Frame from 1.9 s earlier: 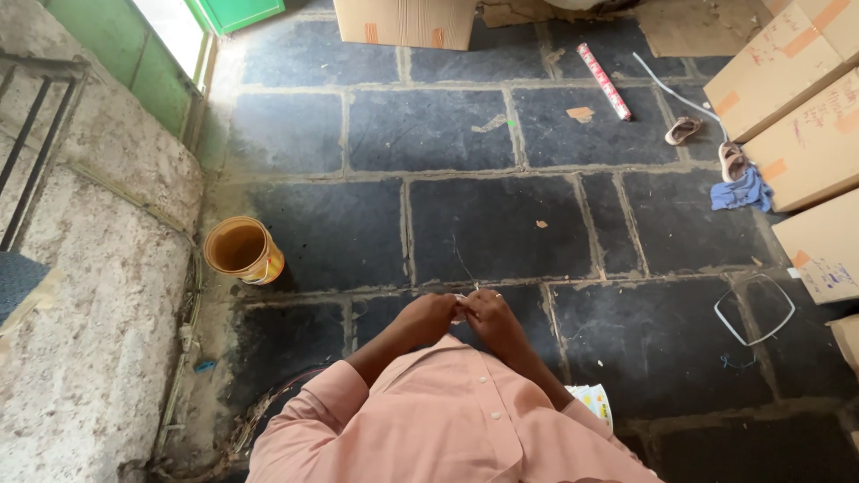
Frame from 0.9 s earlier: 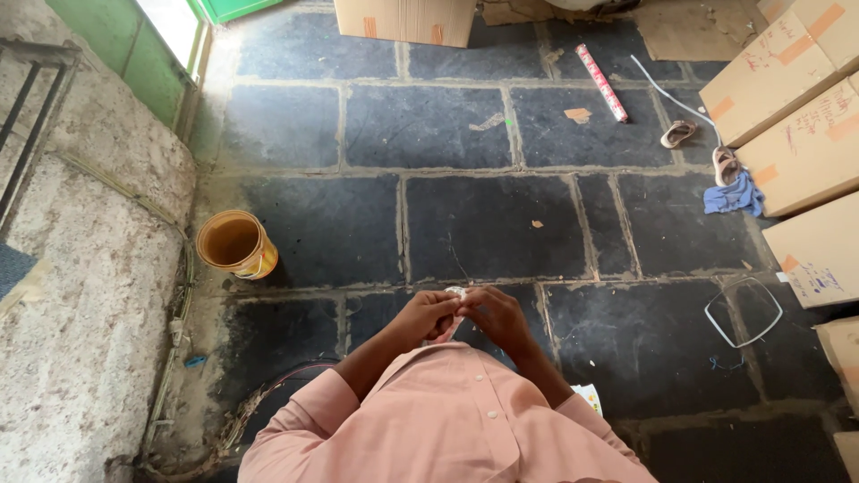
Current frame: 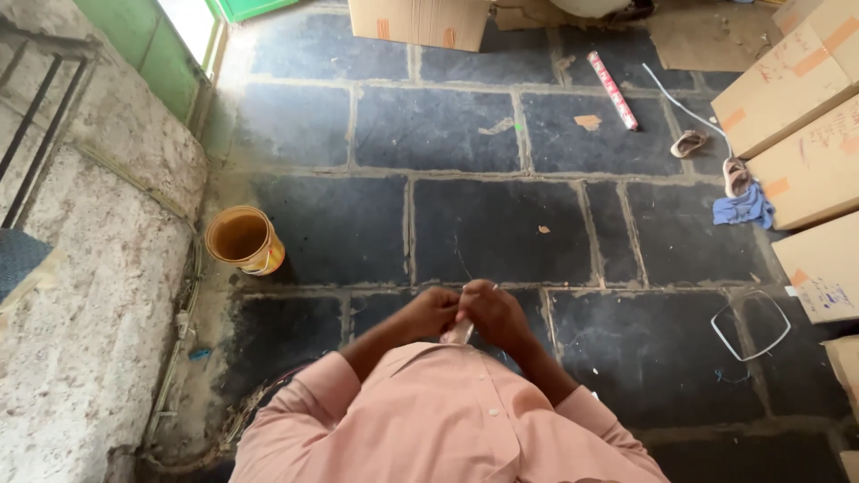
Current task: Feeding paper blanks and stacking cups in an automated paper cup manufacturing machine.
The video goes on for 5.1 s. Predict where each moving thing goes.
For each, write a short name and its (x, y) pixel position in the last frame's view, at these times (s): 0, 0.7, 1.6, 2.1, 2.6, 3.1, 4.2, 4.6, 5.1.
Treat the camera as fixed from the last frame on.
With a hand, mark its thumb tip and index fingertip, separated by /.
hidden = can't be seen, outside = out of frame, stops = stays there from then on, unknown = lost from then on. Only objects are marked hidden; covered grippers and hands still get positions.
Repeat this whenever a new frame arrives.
plastic sleeve of paper cups: (459, 326) (463, 311) (459, 317) (453, 314) (459, 318) (462, 304) (450, 180) stops
blue and maroon cloth: (19, 258) (19, 258) (19, 258) (19, 258) (19, 258) (19, 258) (19, 258) outside hidden
left hand: (463, 306)/(462, 320) (465, 300)/(463, 299) (456, 302)/(446, 307) (453, 298)/(454, 304) (438, 299)/(435, 303) (459, 314)/(462, 288) (243, 343)/(204, 341) (32, 459)/(1, 476) outside
right hand: (461, 311)/(466, 305) (466, 291)/(469, 289) (463, 298)/(463, 291) (457, 305)/(458, 297) (474, 312)/(476, 314) (484, 302)/(470, 317) (455, 279)/(463, 272) (297, 306)/(292, 297) (54, 360)/(25, 338)

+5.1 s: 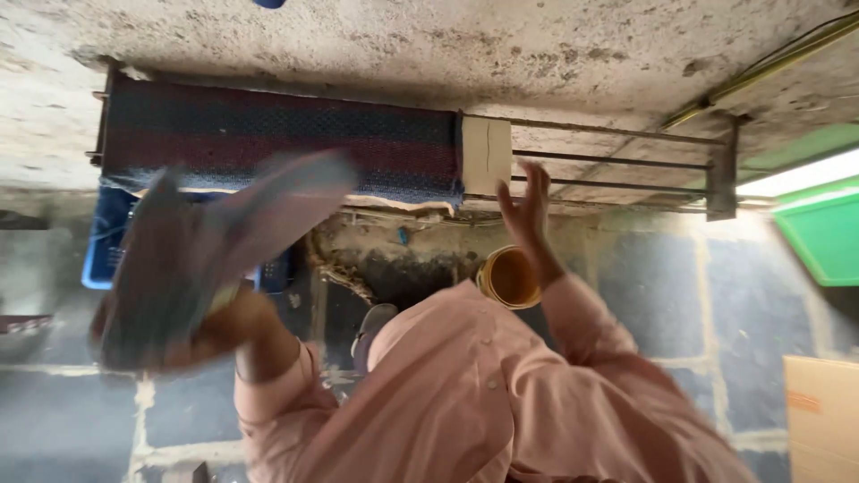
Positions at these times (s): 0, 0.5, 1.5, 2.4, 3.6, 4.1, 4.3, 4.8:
blue and maroon cloth: (208, 255) (315, 300) (410, 217) hidden hidden hidden hidden hidden
large stack of white paper blanks: (486, 156) (440, 154) (521, 293) (371, 225) outside outside outside outside
left hand: (217, 261)/(144, 279) (293, 301)/(272, 295) (412, 211)/(410, 195) (292, 201)/(292, 200) outside/(193, 479) outside outside outside
right hand: (497, 186)/(518, 164) (419, 181)/(453, 137) (513, 305)/(563, 293) (380, 239)/(401, 202) outside outside outside outside

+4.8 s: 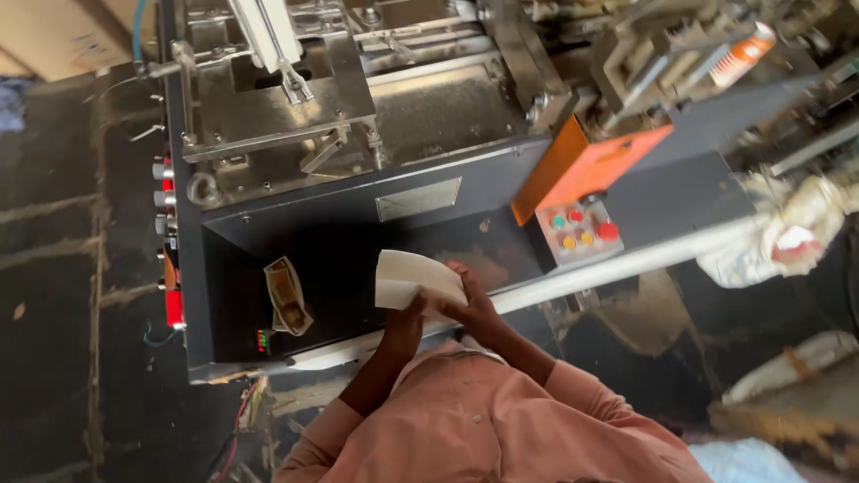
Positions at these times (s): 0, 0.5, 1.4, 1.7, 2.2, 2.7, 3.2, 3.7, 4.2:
large stack of white paper blanks: (419, 280) (320, 294) (300, 297) (301, 297) (278, 274) (229, 267) (201, 228) stops
small stack of white paper blanks: hidden hidden hidden hidden hidden (333, 246) (378, 173) (376, 208) (386, 221)
left hand: (419, 290)/(417, 276) (353, 330)/(303, 274) (357, 318)/(332, 275) (344, 325)/(313, 279) (329, 291)/(308, 259) (337, 260)/(323, 219) (381, 198)/(376, 158) (389, 222)/(375, 190) (379, 237)/(362, 219)
right hand: (439, 300)/(446, 264) (388, 315)/(383, 257) (359, 323)/(346, 273) (372, 314)/(363, 266) (347, 278)/(343, 245) (361, 256)/(343, 224) (414, 200)/(397, 158) (426, 220)/(408, 193) (398, 236)/(409, 207)

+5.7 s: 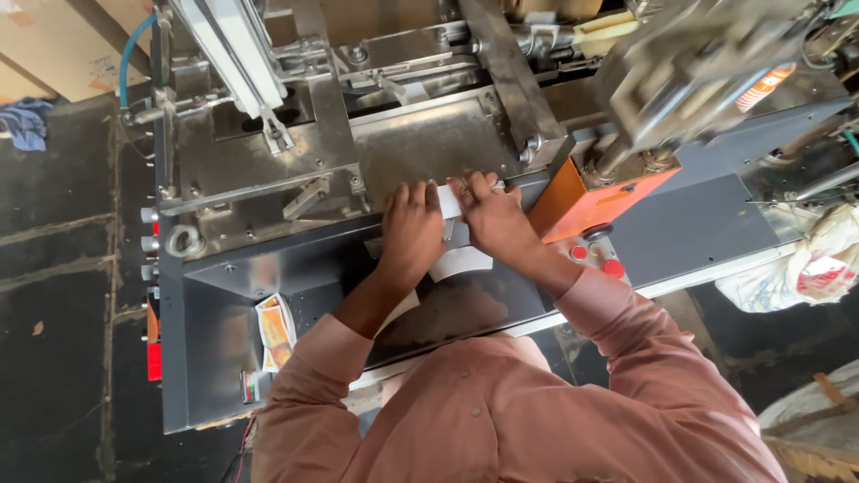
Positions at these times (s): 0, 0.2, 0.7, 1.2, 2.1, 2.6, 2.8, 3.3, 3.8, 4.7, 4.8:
large stack of white paper blanks: (401, 306) (401, 306) (401, 306) (385, 287) (387, 301) (387, 301) (387, 301) (387, 301) (378, 292) (401, 282) (401, 282)
small stack of white paper blanks: (450, 200) (450, 183) (466, 279) (445, 248) hidden hidden hidden hidden hidden hidden hidden
small stack of white paper blanks: hidden hidden hidden hidden (433, 201) (454, 175) (454, 213) (451, 249) hidden hidden hidden
left hand: (434, 230)/(428, 184) (434, 208)/(432, 176) (450, 276)/(445, 268) (389, 266)/(380, 249) (420, 226)/(411, 186) (439, 199)/(439, 173) (453, 225)/(447, 190) (440, 268)/(421, 251) (378, 314)/(356, 275) (431, 220)/(424, 175) (429, 214)/(425, 175)
right hand: (461, 218)/(451, 176) (472, 196)/(454, 168) (478, 283)/(490, 234) (437, 264)/(446, 232) (454, 227)/(441, 180) (477, 193)/(458, 162) (485, 220)/(464, 193) (460, 266)/(474, 233) (392, 312)/(383, 280) (458, 210)/(446, 168) (458, 201)/(444, 163)

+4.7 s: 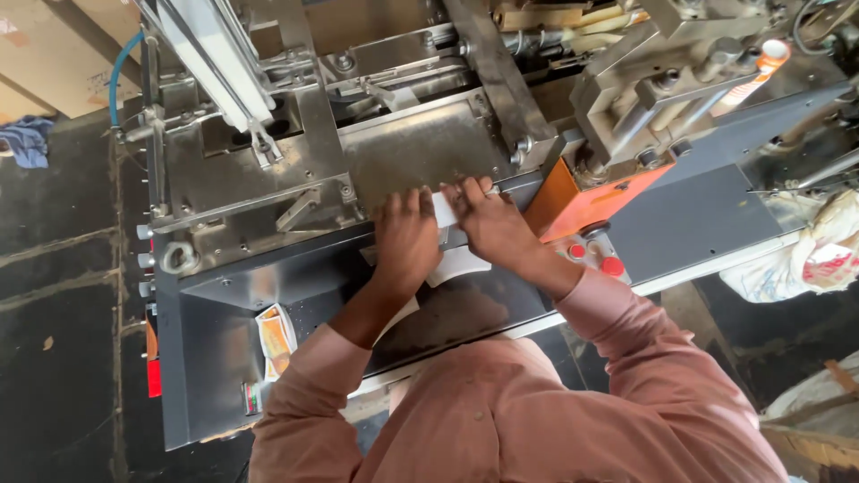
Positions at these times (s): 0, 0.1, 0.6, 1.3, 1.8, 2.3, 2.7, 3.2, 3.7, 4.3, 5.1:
small stack of white paper blanks: (443, 208) (445, 200) (453, 281) (462, 267) hidden hidden hidden hidden hidden hidden hidden
small stack of white paper blanks: hidden hidden hidden hidden hidden (448, 219) (462, 203) (468, 306) (458, 271) hidden hidden
left hand: (433, 236)/(426, 192) (432, 229)/(427, 191) (440, 287)/(432, 270) (401, 314)/(380, 283) (392, 316)/(380, 287) (439, 247)/(428, 203) (444, 223)/(444, 195) (451, 305)/(446, 294) (401, 306)/(384, 284) (406, 309)/(393, 275) (437, 223)/(432, 190)
right hand: (460, 227)/(447, 185) (460, 217)/(445, 180) (475, 299)/(468, 250) (432, 311)/(429, 274) (404, 315)/(389, 294) (466, 241)/(450, 195) (487, 228)/(468, 189) (483, 310)/(488, 265) (447, 293)/(446, 260) (421, 306)/(411, 287) (470, 205)/(455, 174)

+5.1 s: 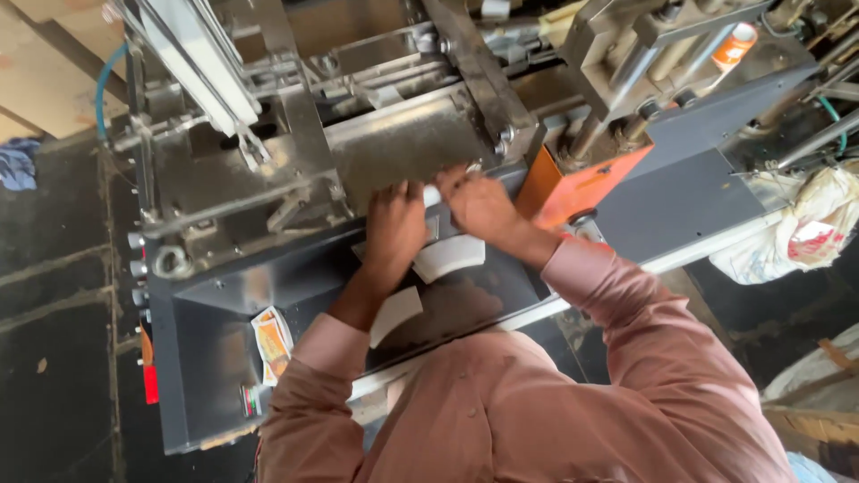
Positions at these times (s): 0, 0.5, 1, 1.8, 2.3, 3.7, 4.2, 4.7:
small stack of white paper blanks: (450, 258) (450, 258) (433, 273) (450, 259) stops
small stack of white paper blanks: (431, 195) (445, 304) (433, 272) hidden hidden hidden hidden hidden
small stack of white paper blanks: hidden hidden hidden hidden (428, 203) (471, 306) (473, 320) hidden
left hand: (422, 227)/(415, 194) (429, 303)/(427, 295) (387, 290)/(380, 276) (396, 312)/(381, 278) (416, 231)/(408, 185) (461, 330)/(446, 307) (460, 333)/(456, 312) (442, 300)/(423, 255)
right hand: (452, 207)/(436, 178) (461, 312)/(468, 264) (438, 285)/(440, 253) (418, 310)/(406, 283) (451, 217)/(433, 181) (478, 309)/(491, 281) (485, 336)/(480, 321) (465, 288)/(458, 267)

